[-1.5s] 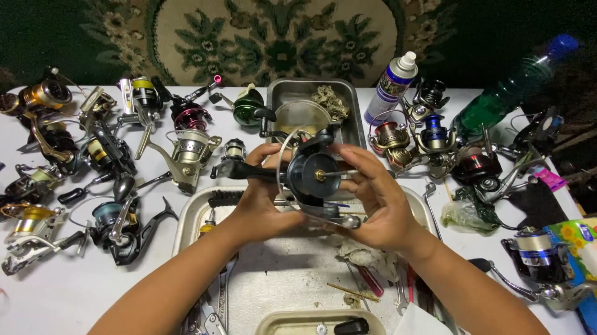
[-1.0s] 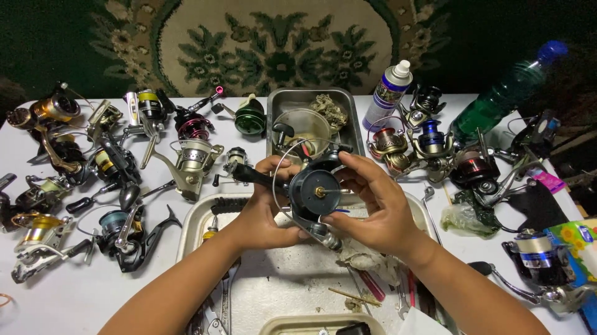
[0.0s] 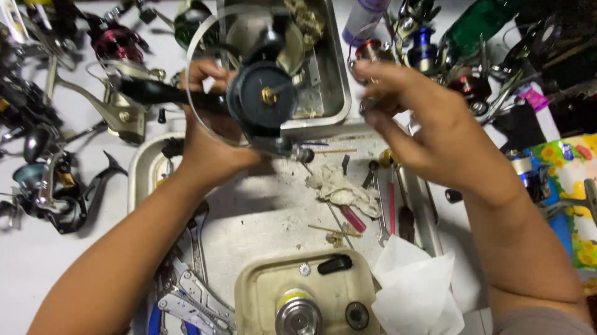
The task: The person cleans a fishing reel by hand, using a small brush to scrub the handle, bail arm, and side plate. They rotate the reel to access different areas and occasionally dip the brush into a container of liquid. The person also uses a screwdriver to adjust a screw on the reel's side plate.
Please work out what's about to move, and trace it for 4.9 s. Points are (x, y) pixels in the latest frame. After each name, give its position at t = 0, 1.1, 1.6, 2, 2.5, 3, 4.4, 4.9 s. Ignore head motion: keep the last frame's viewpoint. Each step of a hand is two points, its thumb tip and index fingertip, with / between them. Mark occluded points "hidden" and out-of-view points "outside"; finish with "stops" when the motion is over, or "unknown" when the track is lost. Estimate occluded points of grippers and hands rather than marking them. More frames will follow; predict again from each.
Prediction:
black spinning reel without spool: (247, 99) (245, 93) (259, 101) (266, 102) (267, 106) (266, 104) (266, 117) (259, 112)
thin wooden cleaning stick: (334, 231) (320, 230) (377, 63) (350, 75) (336, 81) (337, 77) (330, 84) (332, 89)
left hand: (280, 151)/(220, 75) (275, 145)/(216, 68) (283, 157)/(240, 83) (287, 153)/(253, 80) (288, 159)/(259, 83) (287, 158)/(260, 83) (287, 156)/(270, 86) (282, 152)/(252, 91)
right hand: (372, 118)/(360, 69) (332, 224)/(348, 222) (368, 85)/(374, 82) (343, 91)/(345, 80) (338, 95)/(333, 79) (337, 95)/(331, 85) (344, 107)/(337, 88) (337, 108)/(337, 91)

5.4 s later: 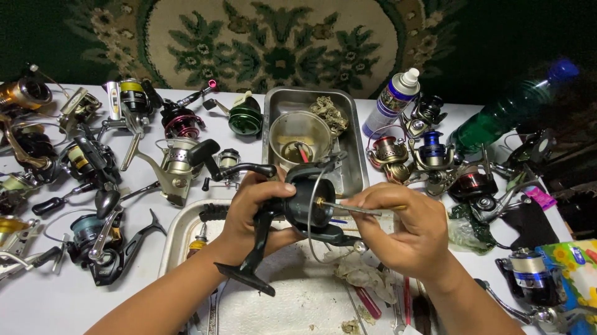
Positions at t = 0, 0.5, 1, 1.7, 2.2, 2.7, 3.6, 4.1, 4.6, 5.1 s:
black spinning reel without spool: (292, 205) (295, 211) (296, 198) (305, 201) (305, 201) (303, 204) (296, 200) (296, 192) (302, 210) (311, 217)
thin wooden cleaning stick: (368, 207) (368, 208) (356, 190) (367, 200) (369, 205) (368, 203) (370, 202) (424, 182) (417, 150) (447, 157)
left hand: (306, 232)/(291, 192) (306, 235)/(294, 201) (311, 247)/(295, 179) (305, 247)/(308, 183) (311, 247)/(305, 181) (314, 253)/(301, 184) (311, 237)/(290, 182) (309, 235)/(290, 171) (308, 223)/(310, 199) (321, 222)/(326, 225)
right hand: (359, 215)/(362, 207) (357, 226)/(362, 210) (363, 208)/(366, 202) (362, 208)/(365, 202) (365, 208)/(364, 204) (362, 208)/(366, 201) (359, 211)/(363, 206) (410, 188)/(411, 182) (401, 164)/(389, 158) (430, 156)/(420, 141)

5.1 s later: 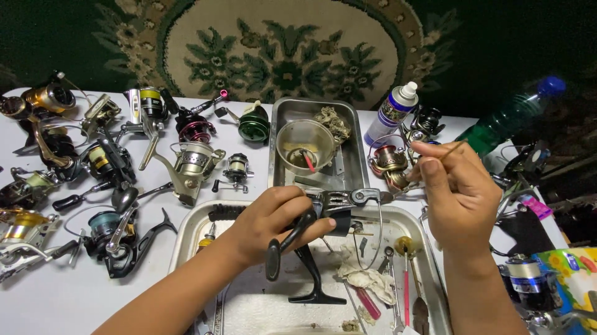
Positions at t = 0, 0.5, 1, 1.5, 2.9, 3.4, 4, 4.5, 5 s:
black spinning reel without spool: (315, 214) (320, 218) (322, 215) (323, 214) (328, 209) (318, 204) (313, 227) (313, 222) (310, 222)
thin wooden cleaning stick: (440, 160) (428, 176) (417, 190) (417, 192) (412, 193) (401, 199) (443, 192) (429, 201) (400, 200)
left hand: (325, 220)/(330, 221) (323, 218)/(332, 228) (329, 229)/(332, 231) (327, 229)/(332, 235) (319, 240)/(320, 242) (326, 229)/(306, 203) (333, 237)/(326, 204) (329, 230)/(326, 200) (328, 229)/(325, 200)
right hand: (425, 159)/(416, 146) (415, 182)/(407, 166) (406, 191)/(394, 185) (406, 196)/(392, 191) (380, 188)/(365, 186) (369, 191)/(355, 187) (455, 178)/(401, 174) (403, 197)/(394, 181) (382, 204)/(385, 193)

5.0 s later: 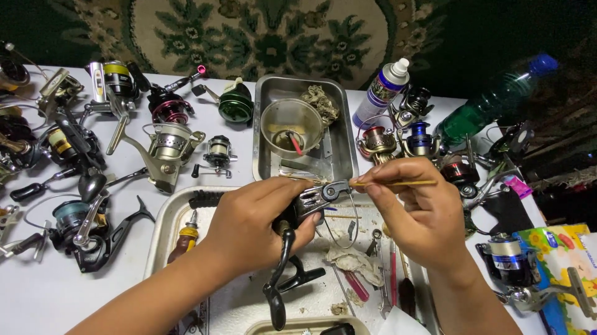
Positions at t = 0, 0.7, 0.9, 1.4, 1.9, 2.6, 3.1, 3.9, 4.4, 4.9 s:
thin wooden cleaning stick: (392, 183) (379, 187) (382, 187) (380, 188) (383, 189) (381, 191) stops
right hand: (372, 188)/(375, 177) (355, 192)/(360, 187) (358, 189)/(365, 187) (357, 190)/(364, 187) (359, 191)/(367, 190) (356, 192)/(361, 192) (350, 194)/(356, 190) (361, 195)/(367, 189) (358, 199)/(361, 194) (357, 195)/(363, 192)

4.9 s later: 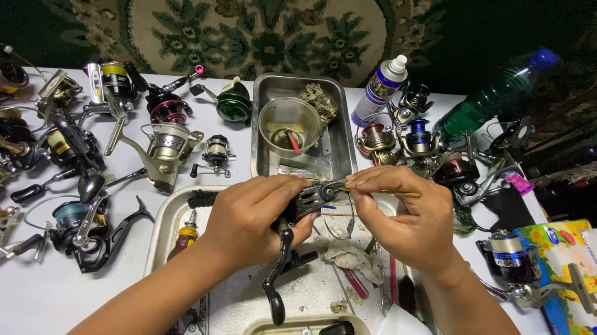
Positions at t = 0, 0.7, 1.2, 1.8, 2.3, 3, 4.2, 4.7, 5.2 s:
black spinning reel without spool: (297, 207) (300, 212) (301, 212) (299, 212) (296, 209) (295, 208) (276, 201) stops
thin wooden cleaning stick: (378, 192) (364, 200) (363, 197) (366, 194) (444, 170) (438, 149) (445, 179) (441, 182) (437, 181)
left hand: (312, 211)/(306, 185) (310, 214)/(306, 190) (310, 214)/(305, 190) (310, 217)/(307, 189) (311, 214)/(305, 186) (315, 215)/(308, 187) (278, 170)/(282, 188) (279, 167)/(296, 179) (277, 166)/(288, 177)
right hand: (353, 192)/(359, 189) (345, 204)/(346, 197) (349, 200)/(347, 193) (343, 201)/(339, 194) (416, 168)/(418, 167) (426, 163)/(398, 163) (416, 163)/(413, 146) (414, 173)/(402, 163) (419, 175)/(395, 161)

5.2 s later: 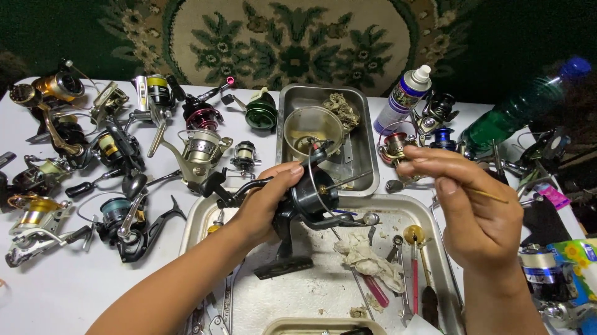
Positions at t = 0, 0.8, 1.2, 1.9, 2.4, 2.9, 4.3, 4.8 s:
black spinning reel without spool: (300, 199) (297, 193) (295, 190) (306, 193) (310, 192) (311, 194) stops
thin wooden cleaning stick: (460, 186) (442, 170) (451, 187) (420, 192) (423, 186) (430, 180) (421, 189) (420, 188)
left hand: (302, 170)/(312, 181) (290, 162)/(303, 161) (290, 159)/(309, 177) (298, 164)/(343, 183) (299, 165)/(341, 181) (297, 166)/(318, 190) (299, 169)/(316, 190) (301, 171)/(318, 191)
right hand: (442, 180)/(417, 166) (438, 178)/(412, 176) (425, 189)/(429, 173) (408, 200)/(406, 186) (418, 192)/(416, 178) (421, 184)/(419, 170) (404, 189)/(408, 180) (404, 187)/(407, 178)

